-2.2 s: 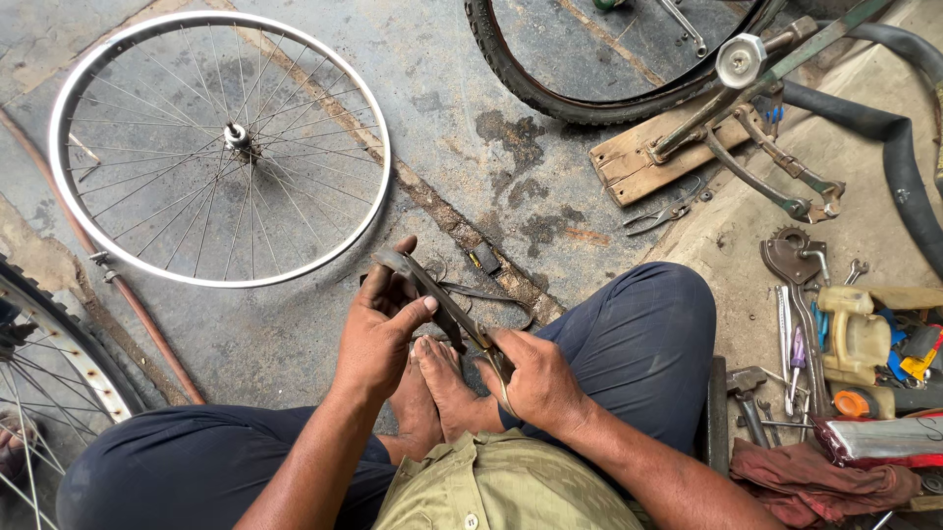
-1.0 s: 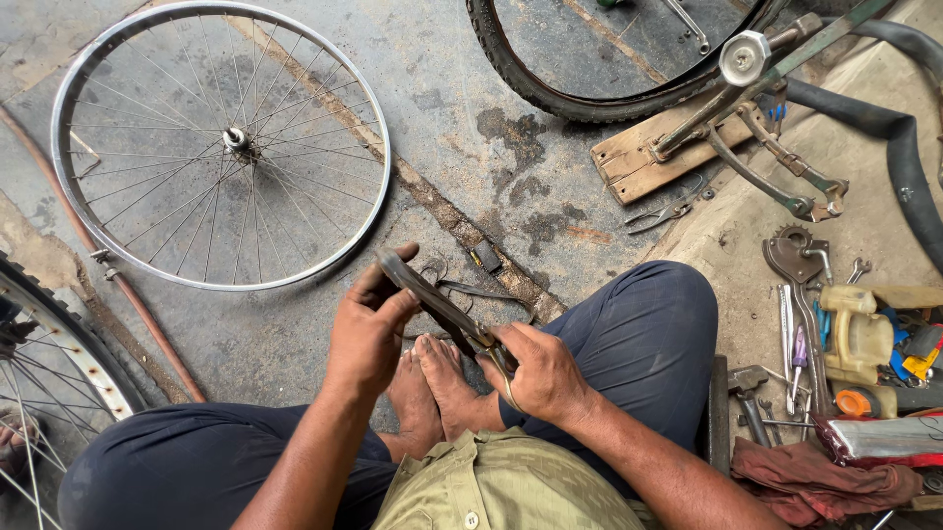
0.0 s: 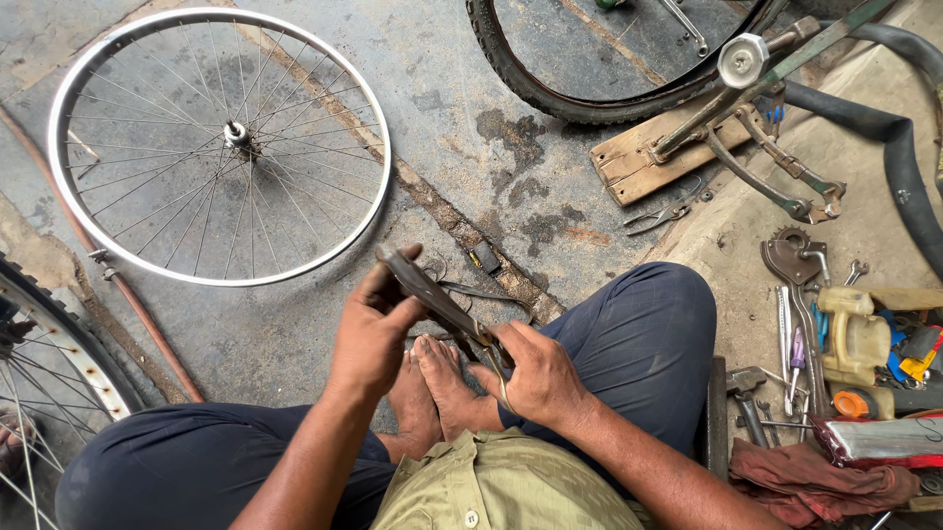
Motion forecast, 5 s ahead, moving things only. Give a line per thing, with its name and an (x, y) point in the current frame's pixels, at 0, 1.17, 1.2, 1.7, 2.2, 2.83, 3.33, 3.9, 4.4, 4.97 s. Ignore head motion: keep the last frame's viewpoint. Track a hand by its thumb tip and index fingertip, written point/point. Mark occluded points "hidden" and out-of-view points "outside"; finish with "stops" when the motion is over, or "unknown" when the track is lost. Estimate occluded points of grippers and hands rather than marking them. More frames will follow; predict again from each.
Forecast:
large scissors with brass handles: (471, 331) (471, 337) (470, 336) (469, 337) (472, 336) (469, 334) (469, 337) (472, 337) (466, 336) (512, 292)
left hand: (426, 304)/(415, 255) (429, 309)/(417, 256) (427, 308)/(417, 256) (426, 302)/(416, 253) (412, 292)/(405, 250) (428, 306)/(413, 255) (423, 308)/(413, 252) (418, 299)/(405, 253) (427, 312)/(410, 247) (420, 303)/(392, 238)
right hand: (477, 374)/(489, 333) (477, 372)/(485, 343) (477, 373)/(485, 344) (471, 381)/(482, 334) (477, 371)/(485, 338) (474, 365)/(481, 339) (469, 374)/(481, 331) (470, 376)/(483, 337) (464, 375)/(477, 331) (480, 340)/(497, 313)

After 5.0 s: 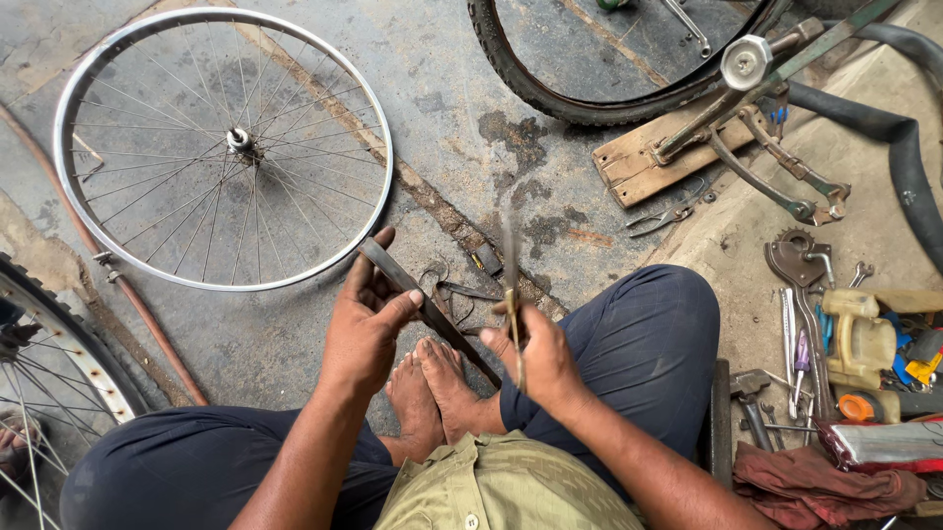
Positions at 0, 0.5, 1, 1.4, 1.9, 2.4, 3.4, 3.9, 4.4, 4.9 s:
large scissors with brass handles: (511, 291) (461, 270) (418, 241) (478, 293) (467, 312) stops
dark rubber strip: (398, 275) (359, 281) (452, 302) (386, 253) (386, 252) (393, 259) (408, 265) (390, 258) (400, 264) (410, 272)
left hand: (420, 302)/(392, 237) (383, 275)/(371, 278) (445, 290)/(449, 273) (404, 275)/(389, 234) (418, 285)/(398, 236) (411, 280)/(399, 240) (430, 299)/(422, 250) (422, 288)/(406, 238) (426, 298)/(411, 243) (432, 300)/(416, 244)
right hand: (480, 339)/(497, 312) (473, 284)/(471, 250) (457, 257)/(449, 226) (477, 343)/(489, 290) (467, 364)/(484, 310) (480, 356)/(491, 331) (471, 365)/(484, 318) (482, 356)/(492, 323) (482, 356)/(489, 334) (474, 366)/(483, 326)

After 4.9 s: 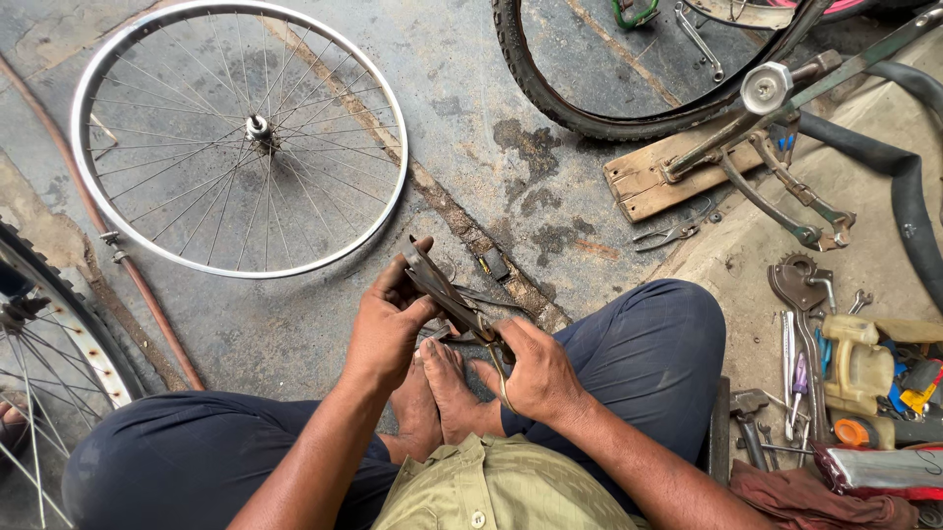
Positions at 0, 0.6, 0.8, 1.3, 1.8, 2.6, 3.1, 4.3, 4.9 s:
large scissors with brass handles: (474, 321) (472, 319) (476, 323) (477, 321) (500, 292) (485, 313) (477, 321) stops
dark rubber strip: (421, 272) (417, 266) (412, 263) (418, 266) (418, 269) (400, 255) (411, 262) (400, 256) (408, 262)
left hand: (442, 301)/(428, 244) (439, 302)/(428, 246) (437, 300)/(421, 240) (442, 303)/(429, 242) (442, 302)/(420, 236) (431, 286)/(406, 223) (439, 303)/(419, 232) (426, 286)/(410, 231) (434, 294)/(418, 238)
right hand: (480, 369)/(490, 330) (480, 369)/(491, 330) (482, 362)/(490, 334) (479, 367)/(491, 326) (482, 339)/(497, 301) (490, 362)/(504, 306) (475, 370)/(494, 316) (488, 365)/(498, 342) (485, 366)/(491, 334)

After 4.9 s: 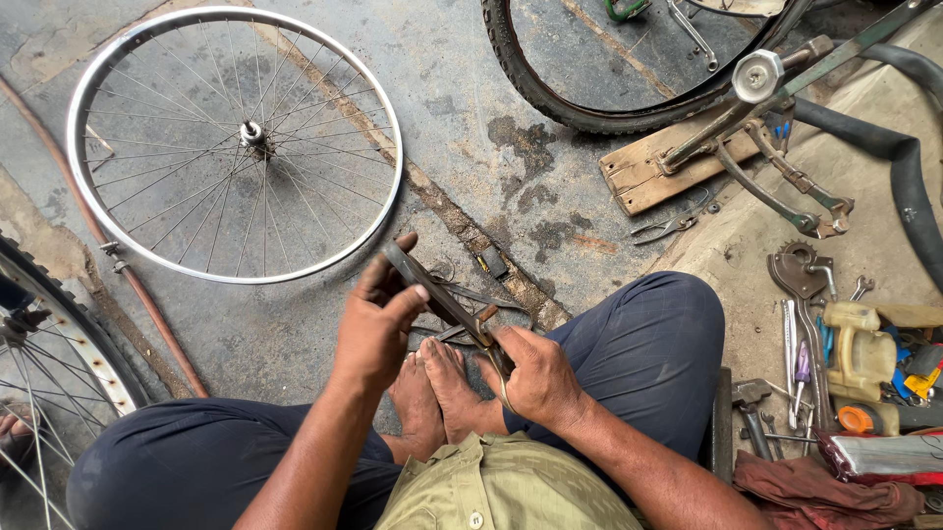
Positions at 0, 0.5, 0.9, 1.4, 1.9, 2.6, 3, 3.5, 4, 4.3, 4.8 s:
large scissors with brass handles: (474, 328) (474, 326) (470, 329) (471, 329) (471, 326) (469, 327) (468, 328) (473, 330) (494, 289) (484, 285) (476, 318)
dark rubber strip: (401, 264) (411, 268) (393, 259) (400, 261) (413, 268) (412, 267) (395, 260) (406, 262) (423, 273) (415, 273) (400, 257)
left hand: (428, 295)/(410, 240) (437, 306)/(422, 242) (420, 291)/(405, 237) (423, 293)/(409, 242) (435, 300)/(419, 240) (431, 301)/(416, 243) (416, 287)/(403, 237) (433, 303)/(410, 239) (448, 304)/(418, 244) (432, 290)/(409, 236) (428, 288)/(400, 231)
right hand: (481, 365)/(487, 334) (481, 367)/(485, 328) (478, 373)/(489, 335) (482, 367)/(489, 336) (472, 369)/(483, 331) (468, 373)/(479, 333) (475, 367)/(483, 341) (473, 362)/(480, 338) (474, 331)/(480, 285) (470, 339)/(468, 301) (484, 370)/(498, 320)

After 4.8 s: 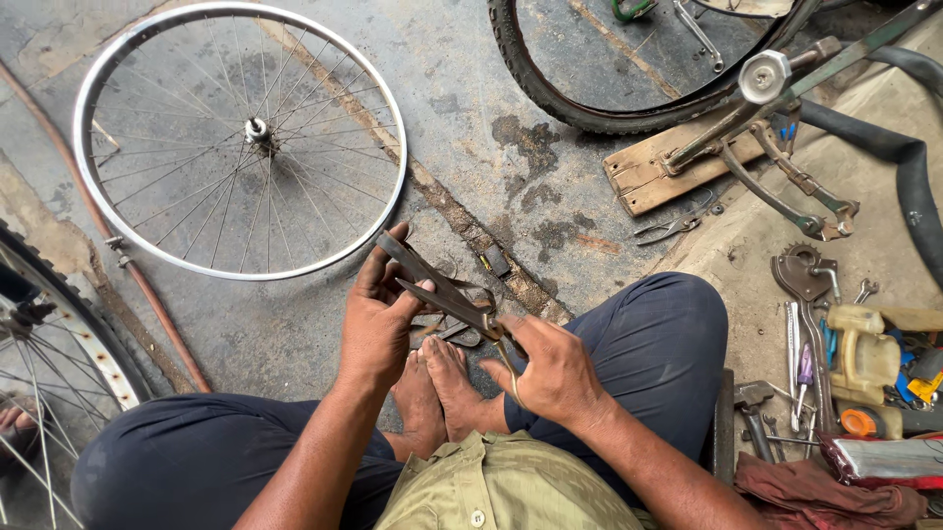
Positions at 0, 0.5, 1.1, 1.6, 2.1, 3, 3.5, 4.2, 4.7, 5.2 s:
large scissors with brass handles: (479, 318) (473, 321) (474, 328) (473, 327) (491, 281) (476, 317) (480, 321) (474, 323) stops
dark rubber strip: (404, 256) (404, 259) (408, 264) (396, 262) (432, 275) (408, 261) (408, 258) (394, 257) (403, 258) (394, 260)
left hand: (431, 287)/(403, 230) (435, 295)/(409, 231) (431, 301)/(417, 236) (415, 286)/(400, 234) (464, 314)/(423, 243) (438, 296)/(409, 230) (442, 300)/(409, 229) (419, 286)/(399, 229) (435, 297)/(407, 234) (415, 283)/(399, 234)
right hand: (486, 370)/(500, 320) (476, 372)/(491, 324) (478, 377)/(490, 332) (482, 367)/(490, 336) (475, 332)/(474, 297) (481, 366)/(498, 315) (489, 357)/(501, 332) (479, 373)/(494, 329) (484, 358)/(493, 332) (479, 363)/(489, 329)

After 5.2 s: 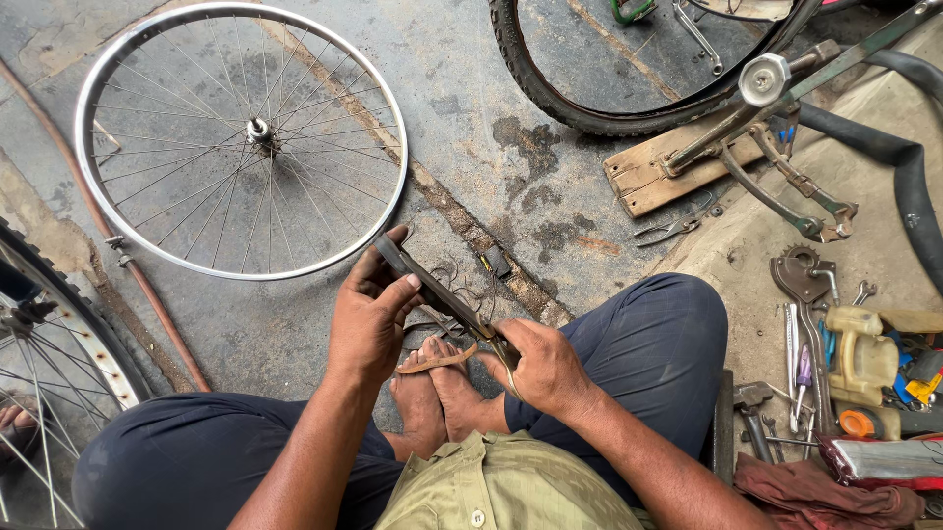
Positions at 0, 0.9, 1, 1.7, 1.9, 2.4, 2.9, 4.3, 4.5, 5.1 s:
left hand: (418, 281)/(402, 232) (431, 295)/(409, 233) (423, 286)/(403, 232) (427, 293)/(408, 238) (425, 287)/(408, 234) (421, 285)/(406, 233) (435, 301)/(407, 233) (431, 299)/(411, 235) (421, 286)/(407, 232) (430, 297)/(409, 235)

